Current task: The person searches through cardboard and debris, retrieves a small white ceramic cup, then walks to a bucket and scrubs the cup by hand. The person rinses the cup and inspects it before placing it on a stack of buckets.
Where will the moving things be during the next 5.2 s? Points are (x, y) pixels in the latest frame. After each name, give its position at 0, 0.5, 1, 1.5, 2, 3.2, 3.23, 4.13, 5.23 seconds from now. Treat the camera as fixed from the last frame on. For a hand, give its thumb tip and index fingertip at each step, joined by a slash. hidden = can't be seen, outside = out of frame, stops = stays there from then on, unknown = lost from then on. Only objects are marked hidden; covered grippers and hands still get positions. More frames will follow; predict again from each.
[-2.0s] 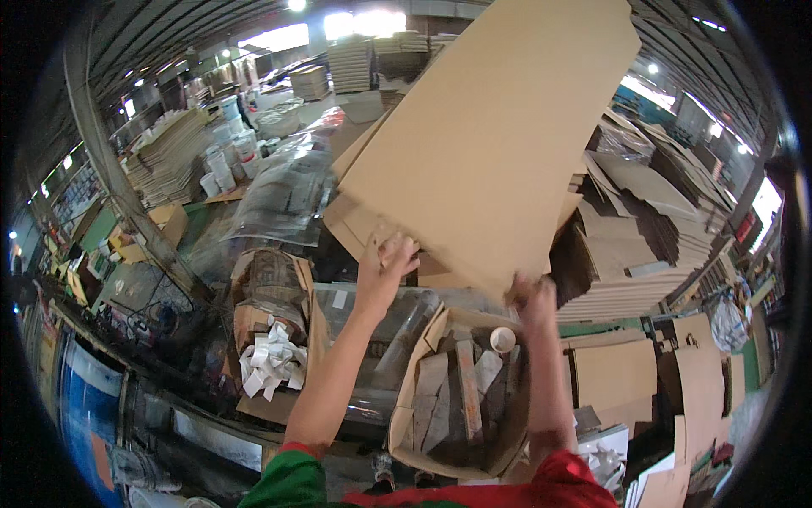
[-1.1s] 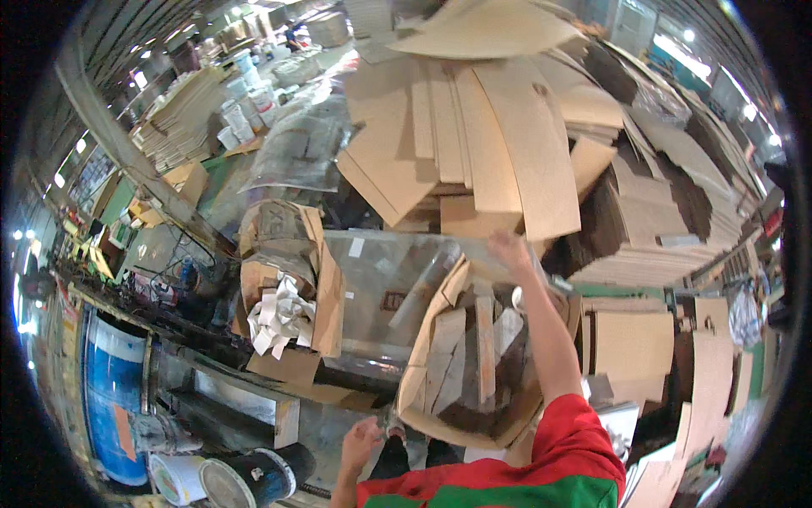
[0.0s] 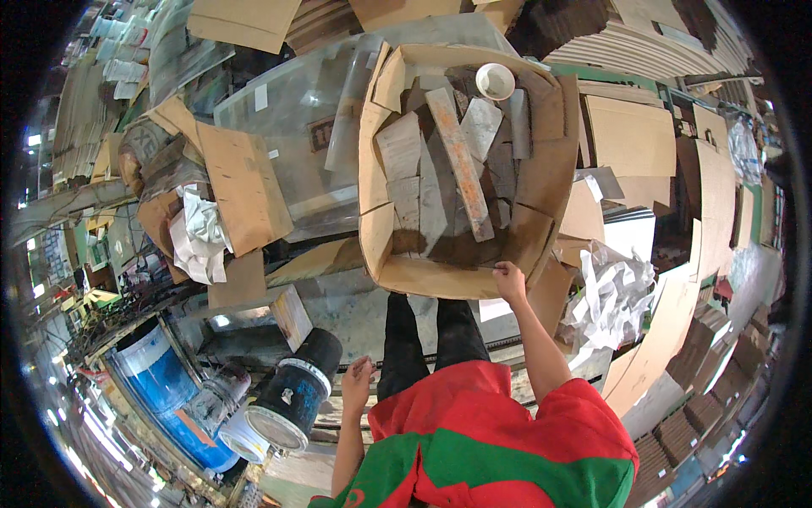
wide cardboard box with rusty bar and scraps: (464, 171) (464, 174) (462, 168) (456, 168) (419, 213) (183, 370) (184, 368) (207, 347) (210, 349)
left hand: (368, 364)/(367, 360) (364, 368)/(363, 365) (363, 310)/(347, 303) (388, 206)/(378, 210) (330, 272)/(328, 273) (211, 411)/(221, 413) (213, 410)/(223, 413) (228, 385)/(241, 386) (251, 377)/(256, 373)
right hand: (496, 271)/(498, 265) (482, 274)/(485, 270) (543, 224)/(573, 221) (553, 207)/(564, 212) (555, 218)/(551, 202) (153, 314)/(153, 305) (155, 315)/(155, 306) (183, 316)/(183, 309) (295, 312)/(301, 310)

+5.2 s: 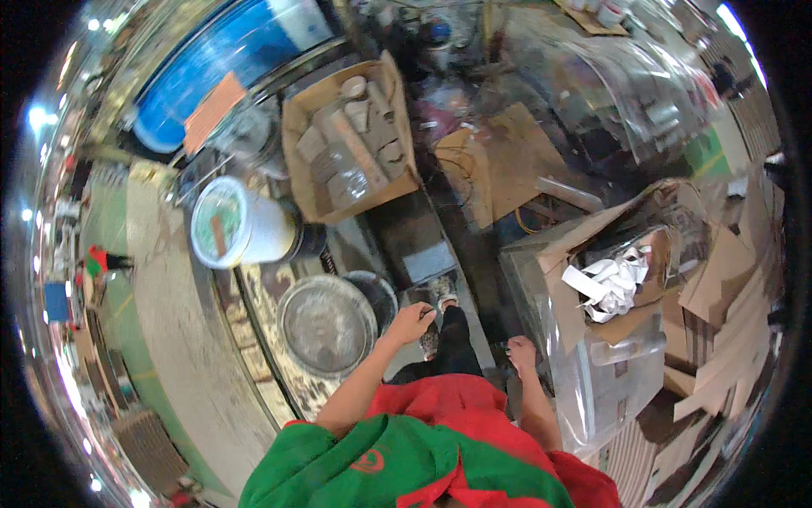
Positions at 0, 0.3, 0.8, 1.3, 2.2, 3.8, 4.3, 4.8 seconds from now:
torn cardboard box with white paper strips: (624, 267) (624, 267) (624, 267) (624, 267) (624, 267) hidden (643, 280) (618, 274)
left hand: (432, 312)/(428, 308) (412, 343)/(408, 338) (410, 349)/(406, 344) (411, 352)/(408, 346) (439, 309)/(435, 310) unknown
right hand: (509, 344)/(509, 347) (501, 381)/(500, 382) (509, 352)/(507, 352) (509, 380)/(509, 378) (567, 356)/(570, 359) (651, 365)/(663, 367) (660, 364)/(671, 366) unknown

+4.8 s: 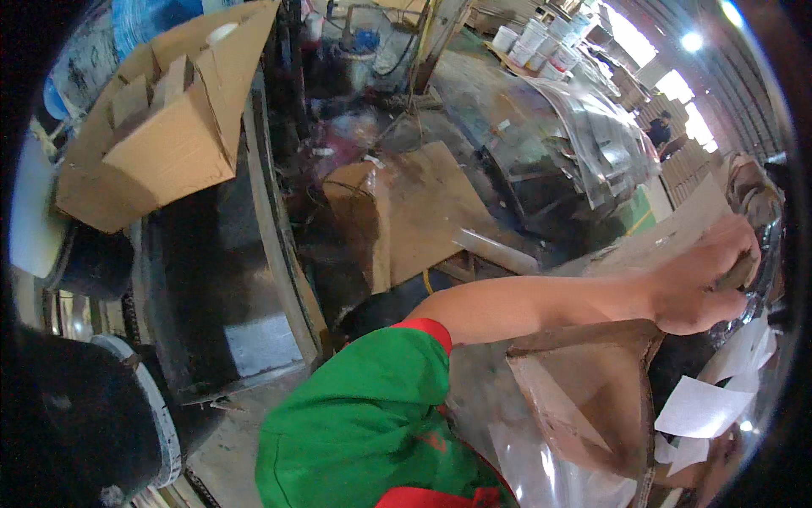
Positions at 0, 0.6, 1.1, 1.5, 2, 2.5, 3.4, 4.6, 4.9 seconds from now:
torn cardboard box with white paper strips: (672, 349) (688, 358) (683, 298) (592, 158) (467, 137) (435, 127) (434, 167) hidden hidden
small white printed cup: (222, 34) (222, 34) (222, 34) (222, 34) (222, 34) hidden hidden (116, 78) (105, 71)
left hand: (732, 315)/(740, 276) (767, 260)/(737, 266) (756, 153)/(739, 162) (591, 25)/(584, 41) (455, 69)/(448, 74) (417, 96)/(409, 99) (427, 179)/(421, 183) (132, 181)/(137, 195) (131, 203)/(139, 217)

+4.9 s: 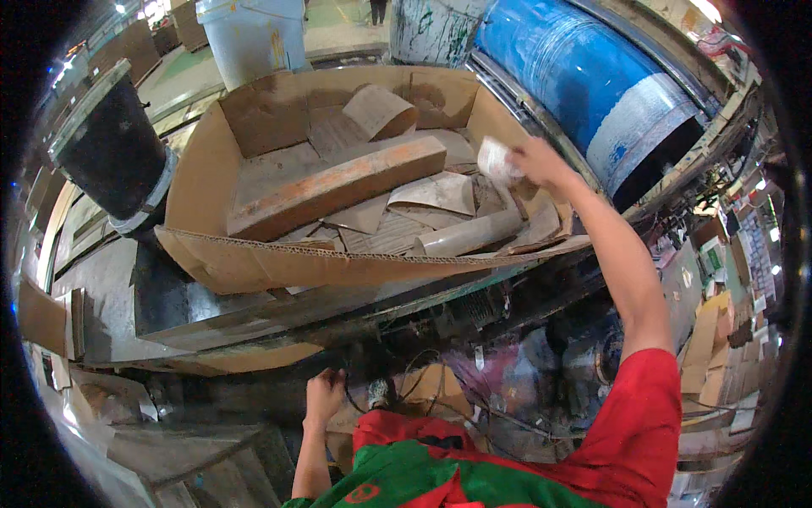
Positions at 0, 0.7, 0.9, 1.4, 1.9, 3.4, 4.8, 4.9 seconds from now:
small white printed cup: (499, 161) (543, 372) (539, 386) (543, 390) (528, 378) (572, 480) outside outside
left hand: (344, 374)/(339, 380) (587, 384)/(576, 390) (593, 390)/(576, 400) (587, 410)/(586, 404) (567, 386)/(566, 387) (622, 486)/(617, 492) (641, 505)/(634, 506) (643, 500)/(636, 502)
right hand: (511, 158)/(512, 156) (612, 386)/(606, 378) (607, 397)/(599, 381) (603, 415)/(591, 386) (582, 411)/(563, 393) (615, 501)/(606, 499) unknown

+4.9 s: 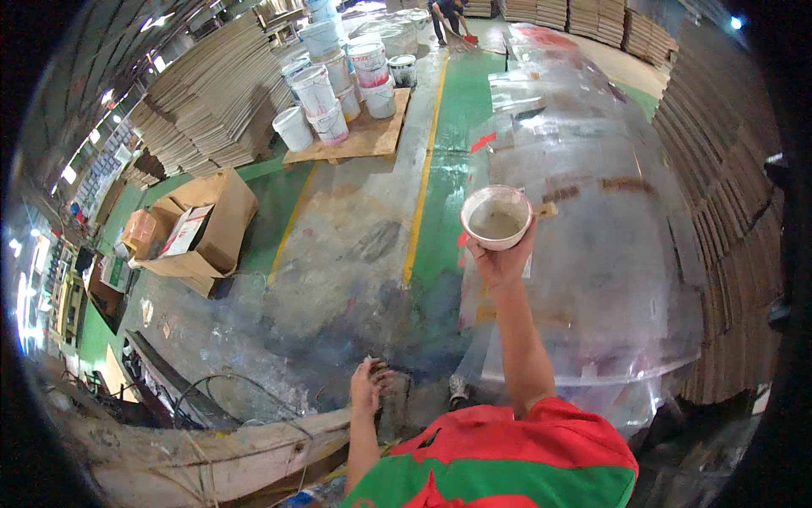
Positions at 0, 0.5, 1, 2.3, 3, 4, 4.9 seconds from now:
small white printed cup: (496, 217) (475, 178) (387, 51) hidden (130, 342) (146, 374) (190, 412)
left hand: (365, 361)/(376, 362) (354, 333)/(358, 338) (265, 267)/(270, 271) (164, 298)/(170, 303) (131, 342)/(137, 349) (144, 369)/(149, 373) (186, 409)/(195, 412)
right hand: (533, 219)/(501, 200) (505, 174)/(481, 161) (379, 49)/(401, 41) (146, 127)/(154, 119) (123, 344)/(129, 350) (146, 315)/(149, 314) (197, 446)/(200, 445)

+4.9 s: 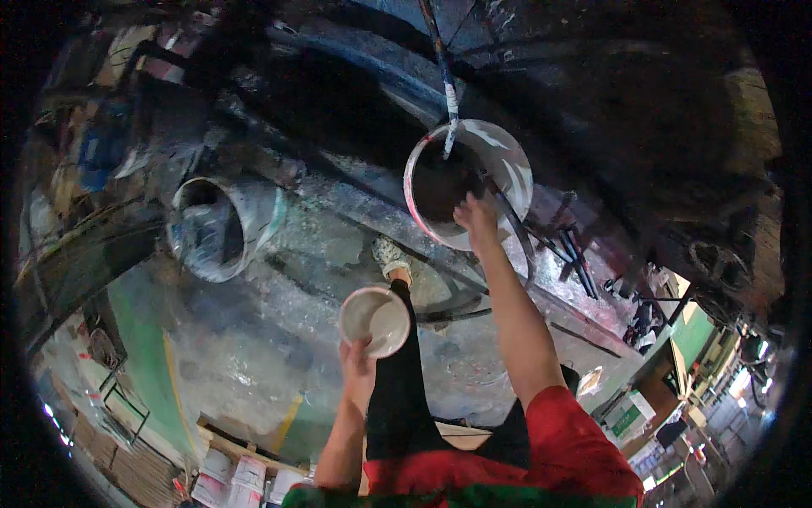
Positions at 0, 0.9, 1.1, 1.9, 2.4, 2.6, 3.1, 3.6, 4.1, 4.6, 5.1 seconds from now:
small white printed cup: (374, 323) (398, 311) (396, 314) (448, 209) (456, 188) (449, 183) (457, 193) (450, 194) (451, 211) (446, 189) (453, 180)
black rubber hose: (520, 235) (524, 240) (523, 239) (504, 254) (492, 264) (468, 238) (470, 225) (475, 245) (483, 240) (475, 236) (494, 238)
left hand: (367, 341)/(357, 320) (390, 329)/(381, 311) (389, 330)/(379, 312) (432, 222)/(418, 194) (453, 197)/(440, 191) (443, 182)/(432, 177) (447, 191)/(443, 186) (438, 185)/(426, 181) (461, 218)/(458, 202) (441, 180)/(437, 180) (447, 178)/(442, 182)
right hand: (469, 198)/(463, 201) (453, 191)/(456, 185) (454, 194)/(458, 185) (457, 172)/(449, 153) (455, 213)/(456, 206) (444, 209)/(442, 198) (446, 190)/(441, 181) (456, 213)/(457, 213) (460, 206)/(461, 205) (458, 202)/(456, 198) (453, 187)/(454, 173)

